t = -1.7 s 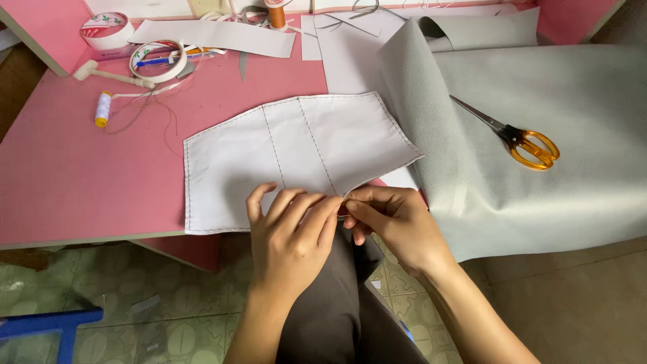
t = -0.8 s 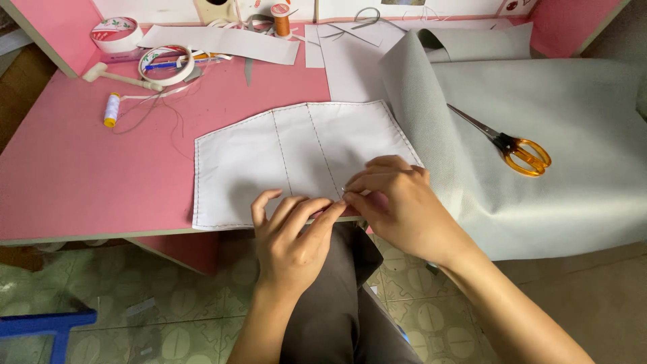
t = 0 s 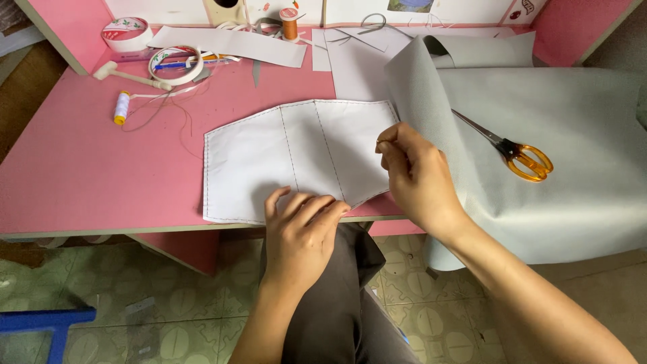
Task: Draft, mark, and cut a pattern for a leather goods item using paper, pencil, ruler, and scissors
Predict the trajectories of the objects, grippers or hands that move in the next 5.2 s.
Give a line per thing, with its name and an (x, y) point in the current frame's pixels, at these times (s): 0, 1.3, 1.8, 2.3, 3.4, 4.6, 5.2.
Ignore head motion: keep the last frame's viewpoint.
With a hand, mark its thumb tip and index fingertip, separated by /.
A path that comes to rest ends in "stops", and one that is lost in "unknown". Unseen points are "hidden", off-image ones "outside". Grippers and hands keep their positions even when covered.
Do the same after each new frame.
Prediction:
white stitched paper pattern: (307, 162) (314, 161) (314, 161) (316, 172) (314, 179) (314, 184) (313, 188)
sewing needle with thread: (380, 143) (379, 164) (384, 181) (365, 234) (361, 238) (352, 231) (358, 233)
left hand: (339, 210)/(346, 208) (374, 204)/(374, 214) (346, 219)/(349, 207) (338, 227)/(351, 232) (351, 231)/(353, 239) (350, 242)/(356, 241) (353, 247)/(357, 246)
right hand: (388, 145)/(379, 151) (377, 175)/(370, 176) (387, 193)/(379, 179) (367, 245)/(362, 248) (364, 251)/(361, 252) (359, 236)/(359, 230) (347, 213)/(347, 219)

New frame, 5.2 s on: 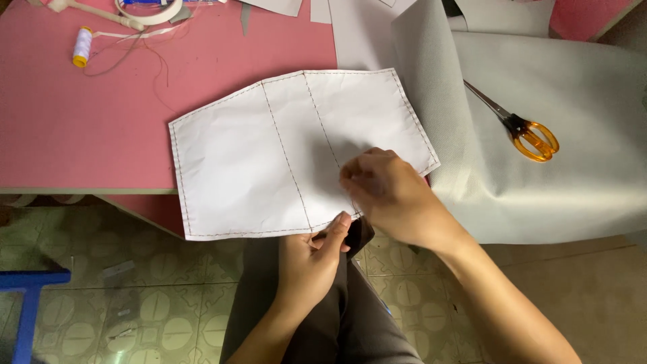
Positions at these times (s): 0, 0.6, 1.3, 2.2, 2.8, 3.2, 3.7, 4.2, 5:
sewing needle with thread: (354, 206) (360, 209) (368, 213) (408, 195) (364, 227) (340, 245) (381, 250) hidden hidden
left hand: (347, 220)/(350, 219) (346, 221)/(349, 219) (345, 221)/(349, 220) (352, 224)/(348, 211) (343, 221)/(342, 212) (338, 216)/(332, 201) (331, 213)/(332, 215) (331, 215)/(332, 213) (341, 217)/(332, 205)
right hand: (343, 183)/(342, 191) (362, 212)/(363, 214) (373, 216)/(369, 228) (412, 196)/(403, 205) (404, 219)/(392, 219) (346, 248)/(338, 242) (386, 259)/(374, 234) (416, 251)/(399, 247) (335, 196)/(326, 215)

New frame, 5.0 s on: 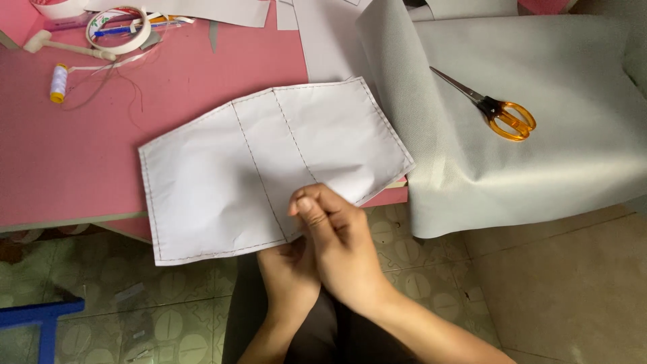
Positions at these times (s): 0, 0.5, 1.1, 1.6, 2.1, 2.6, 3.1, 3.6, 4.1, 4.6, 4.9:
white stitched paper pattern: (276, 169) (277, 169) (268, 170) (274, 156) (267, 160) stops
sewing needle with thread: hidden (365, 144) (235, 235) (285, 225) (328, 217) (328, 224) (327, 220) (325, 223) (317, 216) (309, 203) (314, 196)
left hand: (317, 219)/(308, 208) (325, 224)/(329, 224) (331, 256)/(333, 255) (319, 213)/(322, 225) (305, 208)/(316, 212) (306, 210)/(320, 205) (306, 209)/(311, 208) (306, 212)/(312, 203) (304, 211)/(310, 207) (301, 208)/(319, 206) (301, 208)/(314, 194)
right hand: (300, 200)/(294, 218) (362, 155)/(357, 174) (276, 255)/(246, 236) (269, 228)/(249, 222) (333, 226)/(334, 231) (332, 230)/(327, 239) (330, 225)/(328, 235) (330, 233)/(327, 236) (324, 216)/(321, 224) (307, 207)/(313, 207) (318, 196)/(317, 197)

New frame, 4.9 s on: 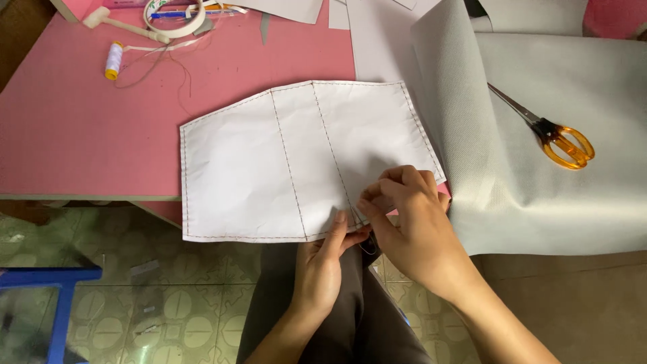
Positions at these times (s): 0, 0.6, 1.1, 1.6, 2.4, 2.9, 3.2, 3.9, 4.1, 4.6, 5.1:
white stitched paper pattern: (310, 162) (307, 163) (304, 163) (305, 161) (305, 163) (310, 168) (320, 163) (328, 153) (329, 151) (332, 150) (291, 69)
sewing needle with thread: (358, 204) (360, 194) (380, 211) (372, 223) (382, 199) (423, 178) (413, 181) hidden hidden hidden hidden
left hand: (343, 215)/(355, 201) (347, 218)/(357, 211) (343, 218)/(361, 209) (347, 218)/(360, 209) (342, 219)/(356, 209) (348, 222)/(370, 230) (367, 218)/(375, 217) (376, 204)/(380, 212) (379, 203)/(379, 213) (375, 181)/(393, 185) (367, 57)/(379, 84)
right hand: (362, 205)/(360, 206) (368, 205)/(359, 198) (385, 216)/(385, 210) (395, 227)/(374, 221) (387, 201)/(383, 201) (423, 181)/(427, 188) (413, 185)/(413, 191) (342, 259)/(337, 253) (355, 255)/(350, 258) (403, 204)/(397, 206) (415, 3)/(402, 13)

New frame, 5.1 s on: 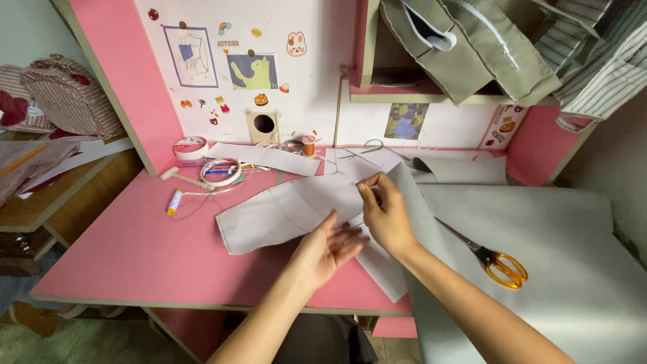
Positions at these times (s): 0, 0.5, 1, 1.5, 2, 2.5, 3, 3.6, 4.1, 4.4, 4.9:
white stitched paper pattern: (295, 209) (296, 224) stops
orange-handled scissors: (484, 255) (484, 255) (484, 255) (484, 255) (484, 255) (488, 260) (439, 227) (399, 228) (396, 226) (392, 223) (392, 221)
sewing needle with thread: hidden (371, 164) (375, 164) (371, 178) (386, 231) stops
left hand: (338, 211)/(351, 225) (359, 222)/(362, 210) (352, 200)/(348, 202) (348, 188)/(347, 192) (350, 203)/(345, 207) (350, 199)/(347, 204) (350, 194)/(345, 199) (352, 197)/(351, 199) stops
right hand: (363, 185)/(356, 189) (371, 172)/(368, 161) (375, 165)/(372, 165) (368, 174)/(372, 174) (370, 205)/(375, 198) (507, 265)/(492, 270) (452, 236)/(439, 237) (400, 239)/(398, 219) (395, 237)/(393, 219) (388, 232)/(390, 219) (392, 225)/(396, 231)

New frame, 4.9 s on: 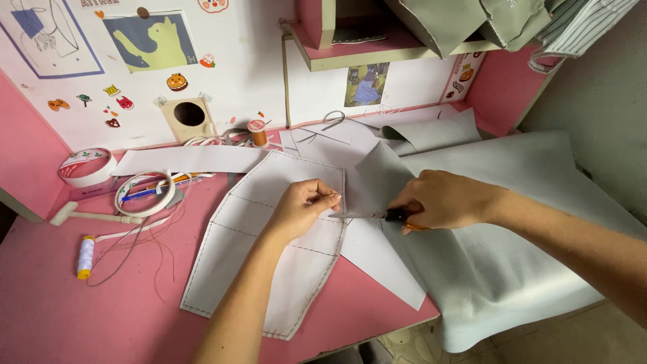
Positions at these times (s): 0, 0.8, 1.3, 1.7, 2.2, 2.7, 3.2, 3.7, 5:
white stitched paper pattern: (268, 240) (268, 240) (283, 240) (280, 223) (276, 193) (278, 197) (277, 196) (294, 203) (312, 219)
orange-handled scissors: (394, 214) (369, 167) (374, 169) (378, 166) (385, 150) (387, 151) (386, 153) (406, 143) (420, 145)
left hand: (338, 197)/(337, 200) (197, 185)/(198, 184) (262, 170)/(234, 189) (231, 159)/(221, 178) (214, 143)/(220, 144) (219, 142)/(224, 140) (214, 140)/(219, 139) (235, 142)/(240, 141) (268, 144)/(272, 154)
right hand: (401, 224)/(405, 227) (374, 187)/(365, 168) (373, 192)/(367, 174) (384, 186)/(372, 168) (392, 179)/(384, 144) (392, 180)/(384, 146) (395, 175)/(385, 149) (391, 169)/(389, 154) (407, 185)/(404, 176)

